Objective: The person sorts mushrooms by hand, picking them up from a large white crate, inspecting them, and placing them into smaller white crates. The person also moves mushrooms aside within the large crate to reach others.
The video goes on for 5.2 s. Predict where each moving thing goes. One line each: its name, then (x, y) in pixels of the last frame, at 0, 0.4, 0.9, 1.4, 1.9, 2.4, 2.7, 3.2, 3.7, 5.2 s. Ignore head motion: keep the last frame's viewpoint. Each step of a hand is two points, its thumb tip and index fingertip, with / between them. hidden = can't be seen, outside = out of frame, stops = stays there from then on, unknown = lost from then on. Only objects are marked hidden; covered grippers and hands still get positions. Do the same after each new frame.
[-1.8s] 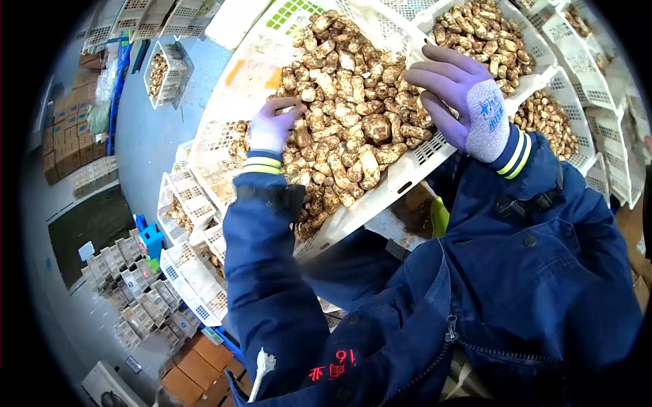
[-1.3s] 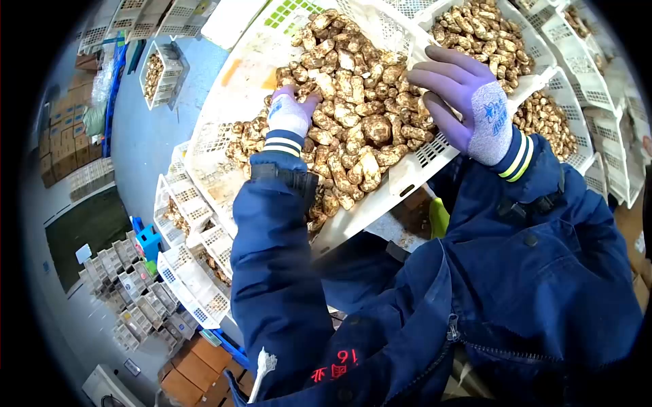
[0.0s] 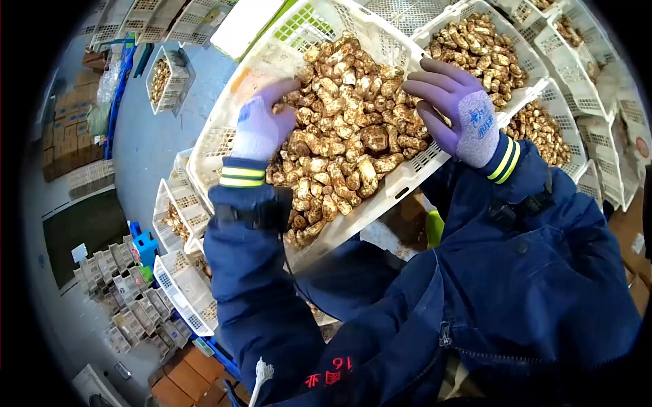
handful of mushrooms: (284, 107) (292, 95) (301, 82) (306, 82) (311, 83) (315, 84) (335, 172) (349, 265) (260, 334) hidden
left hand: (291, 111)/(301, 86) (353, 62)/(344, 44) (305, 96)/(299, 82) (335, 84)/(348, 62) (358, 79)/(328, 65) (318, 104)/(317, 88) (322, 180)/(350, 156) (356, 261)/(359, 241) (250, 335)/(247, 328) (294, 160)/(283, 156)
right hand: (426, 104)/(410, 83) (428, 106)/(410, 83) (427, 106)/(411, 84) (427, 106)/(410, 85) (427, 106)/(409, 83) (427, 106)/(411, 83) (395, 134)/(369, 63) (340, 242)/(334, 215) (401, 148)/(389, 129) (402, 153)/(387, 130)

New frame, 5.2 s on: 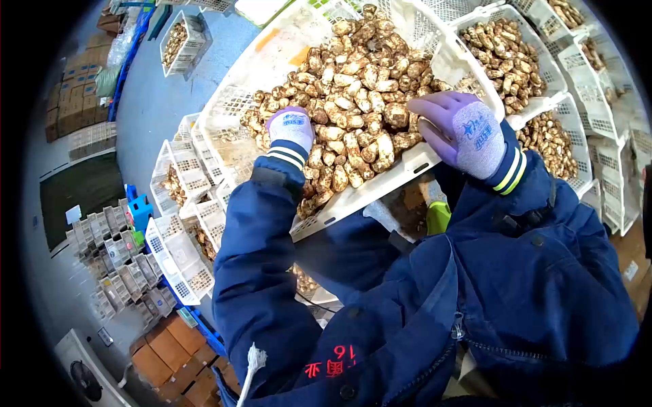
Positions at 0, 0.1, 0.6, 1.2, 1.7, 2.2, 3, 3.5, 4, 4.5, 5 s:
handful of mushrooms: hidden hidden (288, 124) (273, 117) (257, 109) (290, 81) (330, 52) (201, 135) (181, 161) hidden hidden
left hand: (309, 127)/(298, 123) (308, 126)/(300, 122) (292, 128)/(285, 112) (330, 91)/(313, 75) (251, 90)/(265, 74) (325, 58)/(304, 58) (334, 59)/(320, 45) (200, 133)/(201, 123) (162, 160)/(173, 158) (325, 100)/(312, 97) (253, 108)/(265, 104)

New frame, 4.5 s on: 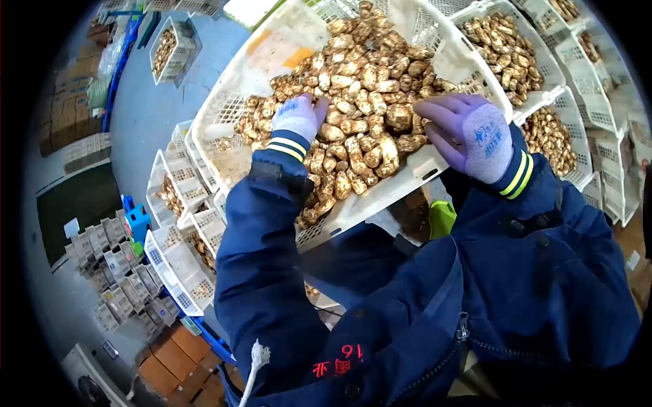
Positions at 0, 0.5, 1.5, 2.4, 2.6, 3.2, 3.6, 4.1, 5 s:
handful of mushrooms: hidden (255, 136) hidden (228, 205) (195, 185) hidden hidden hidden hidden
handful of mushrooms: hidden hidden hidden hidden hidden hidden hidden (261, 152) (261, 128)
left hand: (323, 103)/(309, 100) (248, 116)/(260, 110) (300, 109)/(283, 105) (217, 194)/(221, 190) (183, 179)/(191, 178) (254, 126)/(238, 122) (248, 114)/(237, 111) (262, 129)/(265, 127) (263, 126)/(263, 112)

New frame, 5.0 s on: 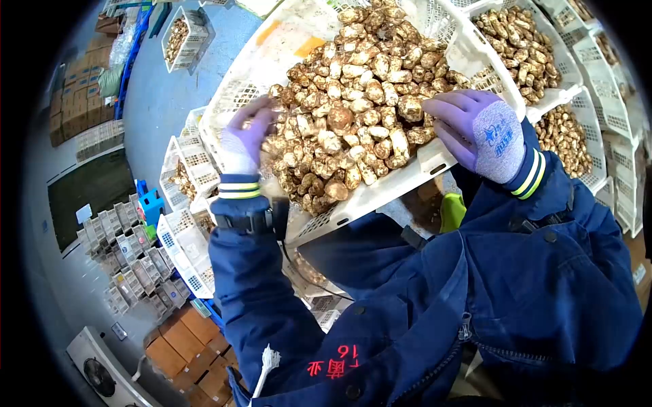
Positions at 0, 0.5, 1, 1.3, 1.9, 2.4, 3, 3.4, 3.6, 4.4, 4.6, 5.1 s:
handful of mushrooms: (272, 117) (273, 106) (284, 148) (327, 154) (217, 190) (194, 137) hidden hidden hidden hidden hidden hidden
handful of mushrooms: hidden hidden hidden hidden hidden hidden hidden hidden hidden hidden (359, 30) outside
left hand: (273, 116)/(273, 102) (286, 109)/(280, 102) (284, 138)/(287, 126) (339, 163)/(343, 136) (203, 184)/(207, 167) (168, 153)/(173, 150) (304, 112)/(296, 107) (282, 109)/(281, 113) (293, 80)/(296, 72) (361, 36)/(339, 29) (366, 32)/(343, 27) (393, 27)/(394, 7)

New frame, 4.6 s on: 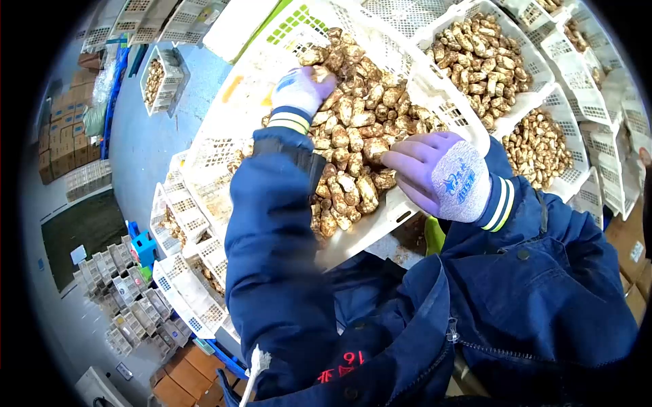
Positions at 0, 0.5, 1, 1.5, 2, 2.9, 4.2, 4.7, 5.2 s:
handful of mushrooms: (320, 74) (336, 37) (296, 96) hidden hidden (211, 168) hidden hidden hidden
left hand: (326, 76)/(305, 72) (352, 68)/(351, 45) (310, 110)/(313, 82) (314, 169)/(335, 143) (366, 86)/(358, 73) (227, 175)/(223, 153) (338, 70)/(333, 49) (347, 76)/(333, 58) (312, 89)/(310, 86)

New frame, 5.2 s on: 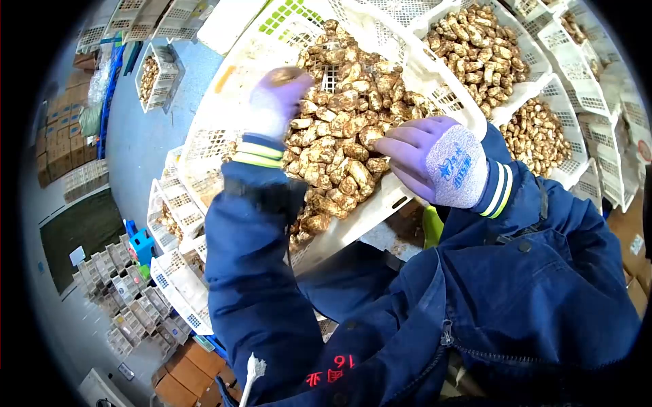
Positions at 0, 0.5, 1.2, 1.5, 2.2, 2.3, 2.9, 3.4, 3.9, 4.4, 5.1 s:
handful of mushrooms: (286, 76) (297, 72) (310, 67) hidden hidden hidden (248, 130) (232, 174) (171, 213) hidden hidden
left hand: (305, 76)/(302, 73) (363, 81)/(347, 62) (319, 75)/(315, 69) (353, 74)/(340, 74) (367, 74)/(361, 56) (367, 74)/(361, 62) (233, 122)/(242, 111) (212, 176)/(220, 156) (153, 218)/(162, 208) (218, 162)/(227, 125) (319, 51)/(320, 34)
right hand: (398, 164)/(389, 145) (405, 167)/(388, 144) (403, 168)/(387, 146) (403, 168)/(390, 145) (404, 166)/(385, 142) (405, 168)/(386, 143) (399, 167)/(383, 146) (295, 65)/(278, 65) (297, 67)/(301, 56) (197, 142)/(212, 119) (443, 95)/(434, 58)

